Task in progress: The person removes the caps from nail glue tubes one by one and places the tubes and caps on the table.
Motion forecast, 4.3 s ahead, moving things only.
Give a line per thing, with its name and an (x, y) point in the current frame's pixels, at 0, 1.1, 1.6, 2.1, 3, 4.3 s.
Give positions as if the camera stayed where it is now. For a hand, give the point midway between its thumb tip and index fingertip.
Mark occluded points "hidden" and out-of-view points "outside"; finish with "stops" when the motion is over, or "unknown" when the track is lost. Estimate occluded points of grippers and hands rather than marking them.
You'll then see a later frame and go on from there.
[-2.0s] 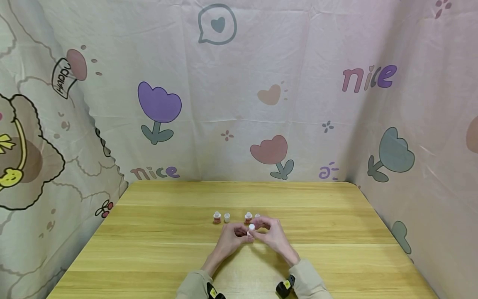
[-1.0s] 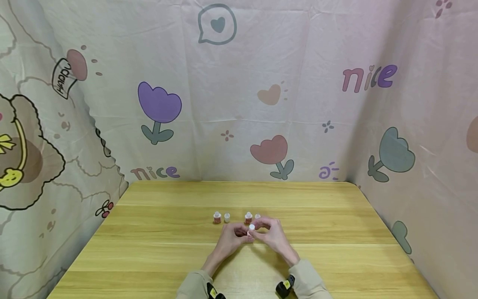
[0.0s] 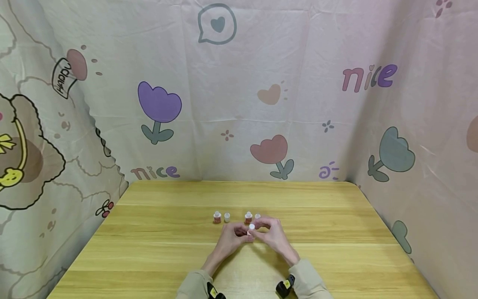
white cap with brush: (252, 228) (252, 228) (252, 226) (253, 225) (258, 222) (271, 220)
right hand: (245, 233) (245, 233) (246, 231) (247, 228) (253, 224) (267, 221)

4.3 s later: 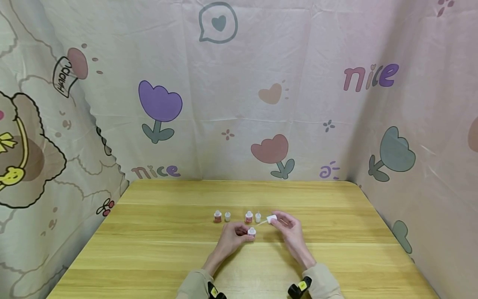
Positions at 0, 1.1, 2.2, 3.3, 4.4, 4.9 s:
pink nail glue bottle: (252, 233) (252, 233) (253, 233) (266, 231) (276, 224) (278, 221)
white cap with brush: (271, 219) (279, 219) (284, 220) (287, 223) stops
left hand: (249, 239) (249, 239) (251, 239) (265, 236) (274, 228) (276, 225)
right hand: (268, 220) (277, 222) (280, 222) (284, 227) stops

